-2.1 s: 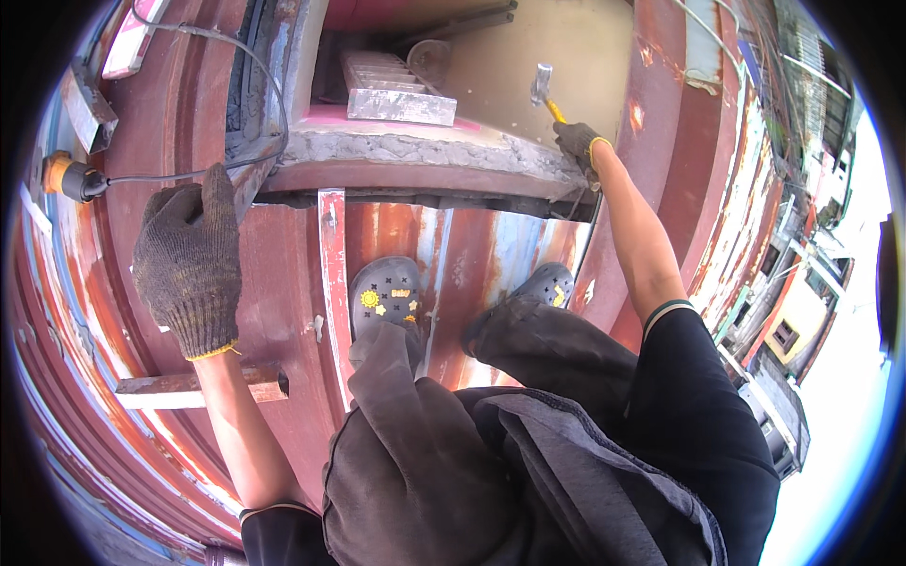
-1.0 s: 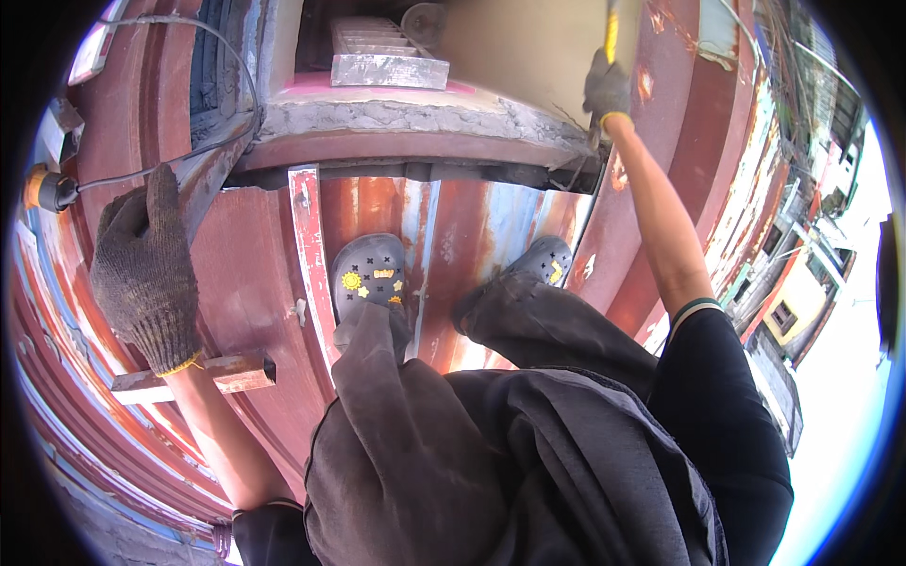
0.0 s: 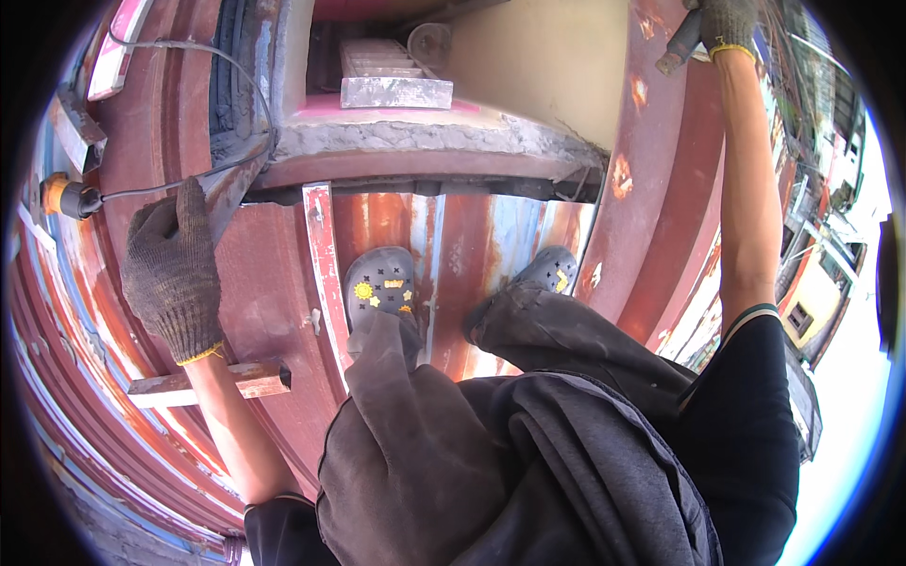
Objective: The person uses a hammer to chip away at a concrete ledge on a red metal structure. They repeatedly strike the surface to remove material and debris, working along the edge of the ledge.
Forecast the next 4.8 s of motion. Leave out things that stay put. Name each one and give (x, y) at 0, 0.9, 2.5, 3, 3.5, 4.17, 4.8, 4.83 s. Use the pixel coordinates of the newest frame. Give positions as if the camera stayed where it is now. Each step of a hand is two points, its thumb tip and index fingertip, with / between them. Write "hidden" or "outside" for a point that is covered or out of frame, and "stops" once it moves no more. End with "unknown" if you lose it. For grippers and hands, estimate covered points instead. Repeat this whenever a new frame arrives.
yellow-handled hammer: (697, 23) (587, 83) (549, 97) (561, 143) (625, 30) outside (633, 3) (635, 5)
right hand: outside (571, 102)/(580, 115) (551, 108)/(563, 118) (554, 129)/(566, 137) (592, 17)/(599, 14) (593, 7)/(592, 26) (603, 37)/(607, 36) (605, 23)/(612, 26)

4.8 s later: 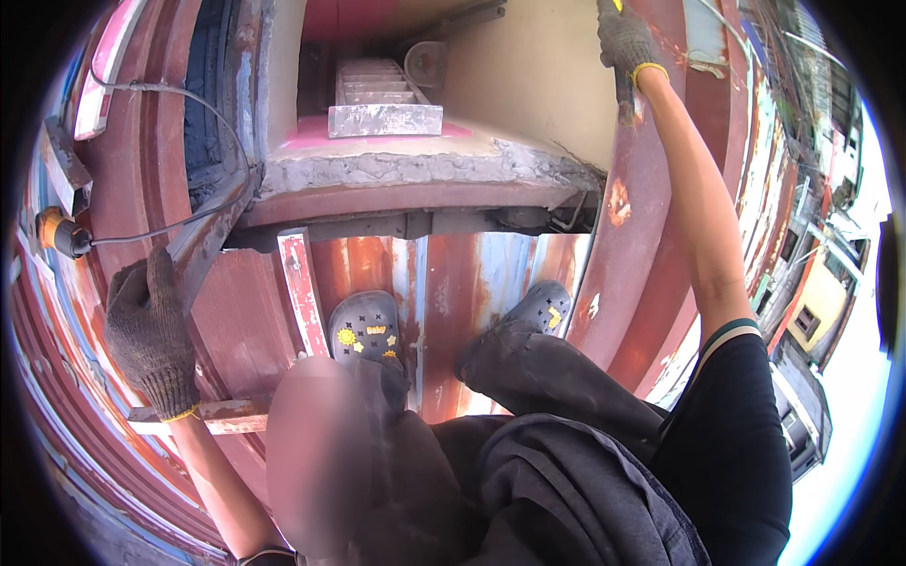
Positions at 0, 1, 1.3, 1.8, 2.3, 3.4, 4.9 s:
yellow-handled hammer: (617, 7) (555, 134) (597, 23) (571, 86) (567, 157) (587, 291) (591, 272)
left hand: (158, 252)/(154, 263) (169, 240)/(159, 256) (157, 254)/(149, 268) (171, 244)/(165, 256) (182, 231)/(176, 249) (154, 239)/(162, 268) (154, 254)/(166, 277)
right hand: (587, 30)/(594, 33) (557, 138)/(565, 150) (573, 39)/(589, 56) (567, 112)/(578, 117) (559, 161)/(563, 162) (580, 299)/(578, 304) (584, 281)/(585, 291)

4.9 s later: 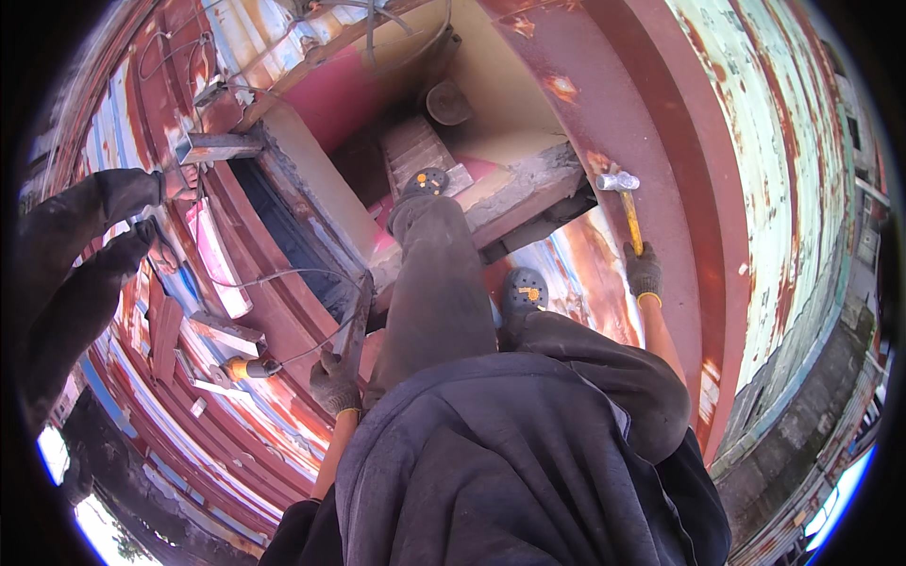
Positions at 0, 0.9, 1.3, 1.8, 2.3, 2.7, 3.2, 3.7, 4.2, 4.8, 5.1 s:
yellow-handled hammer: (634, 232) (658, 225) (600, 186) (568, 187) (462, 87) (490, 117) (553, 160) (550, 166) (540, 143) (524, 107) (563, 171)
left hand: (325, 350)/(336, 359) (251, 212)/(216, 219) (259, 208)/(219, 214) (254, 209)/(224, 208) (248, 216)/(220, 216) (253, 210)/(223, 210) (249, 210)/(219, 212) (248, 208)/(219, 208) (246, 216)/(217, 214) (247, 210)/(218, 210) (249, 207)/(219, 204)
right hand: (628, 244)/(639, 250) (658, 243)/(669, 244) (608, 203)/(619, 195) (573, 196)/(583, 194) (469, 106)/(489, 104) (494, 125)/(508, 123) (561, 166)/(568, 164) (554, 172)/(562, 165) (439, 87)/(457, 82) (446, 80)/(468, 73) (569, 183)/(579, 174)

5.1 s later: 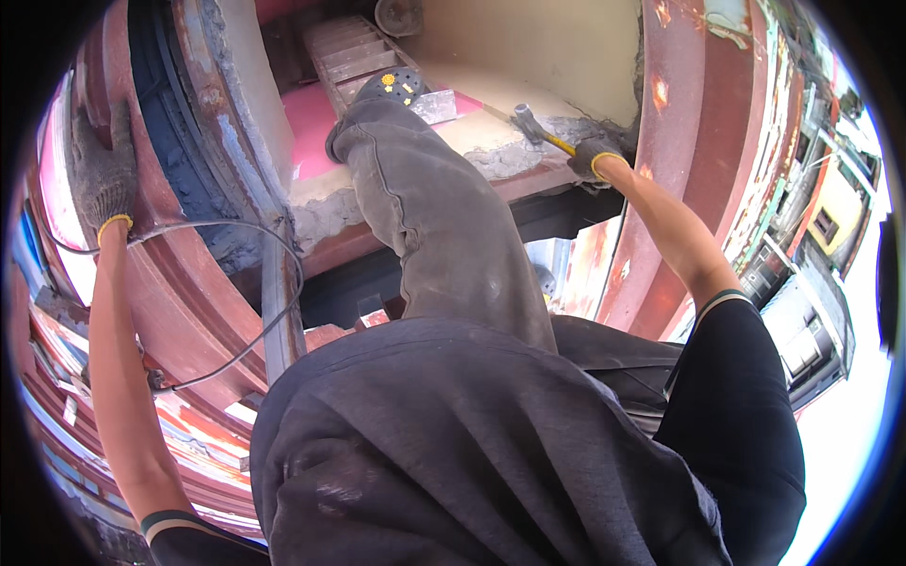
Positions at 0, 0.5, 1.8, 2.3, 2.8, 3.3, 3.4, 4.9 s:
yellow-handled hammer: (563, 146) (573, 34) (636, 92) (555, 61) (566, 153) (595, 37) (608, 41) (597, 120)
left hand: (125, 101)/(81, 98) (112, 114)/(68, 110) (120, 108)/(77, 105) (119, 118)/(78, 117) unknown
right hand: (569, 162)/(577, 155) (547, 51)/(566, 52) outside/(583, 10) (560, 86)/(569, 88) (560, 145)/(573, 149) (584, 60)/(586, 89) (590, 69)/(591, 96) (586, 116)/(589, 119)

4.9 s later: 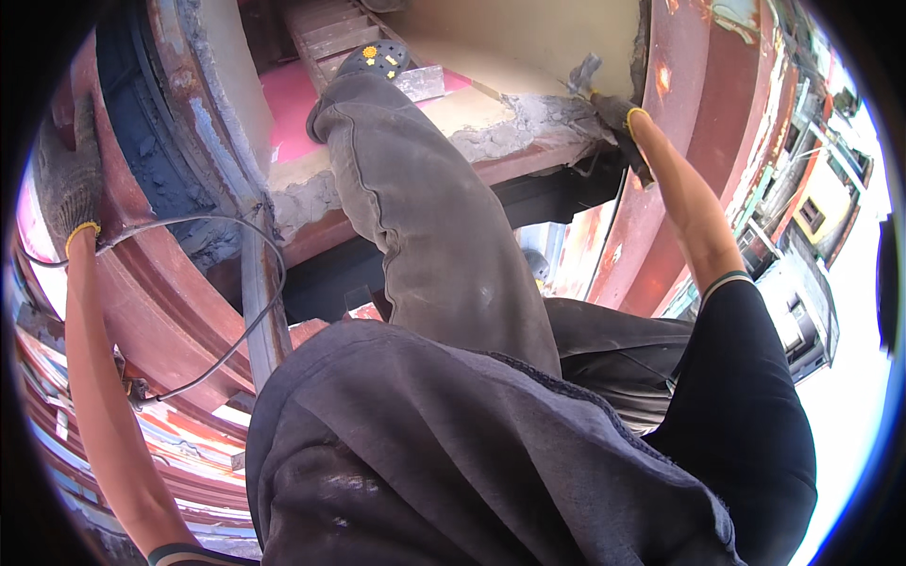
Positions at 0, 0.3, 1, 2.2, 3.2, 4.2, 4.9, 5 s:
yellow-handled hammer: (600, 105) (582, 65) (554, 107) (563, 74) (580, 2) (594, 14) (591, 4) (593, 25)
right hand: (590, 99)/(592, 103) (572, 70)/(577, 89) (546, 109)/(554, 111) (562, 77)/(569, 90) (556, 22)/(573, 38) (576, 32)/(580, 53) (576, 16)/(576, 36) (576, 41)/(578, 63)

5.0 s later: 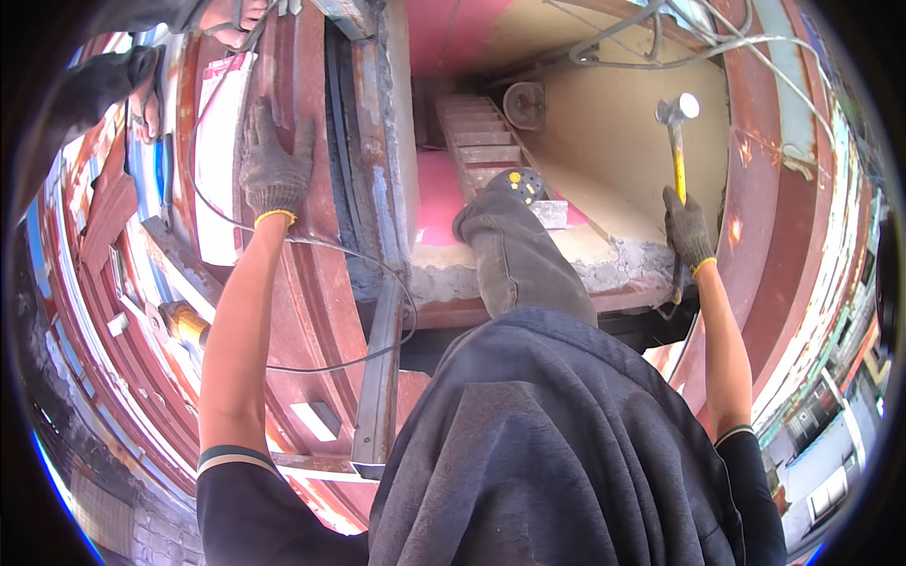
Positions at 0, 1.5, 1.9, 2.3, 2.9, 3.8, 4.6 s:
yellow-handled hammer: (679, 180) (646, 428) (643, 424) (662, 399) (637, 416) (687, 349) (665, 249)
left hand: (307, 118)/(259, 98) (297, 110)/(250, 91) (293, 110)/(249, 84) (308, 109)/(257, 85) (306, 104)/(263, 71) (300, 105)/(261, 72) (299, 114)/(257, 87)
right hand: (665, 195)/(666, 213) (632, 429)/(629, 439) (627, 423)/(626, 431) (627, 422)/(624, 429) (613, 416)/(607, 422) (687, 358)/(687, 356) (659, 251)/(664, 234)

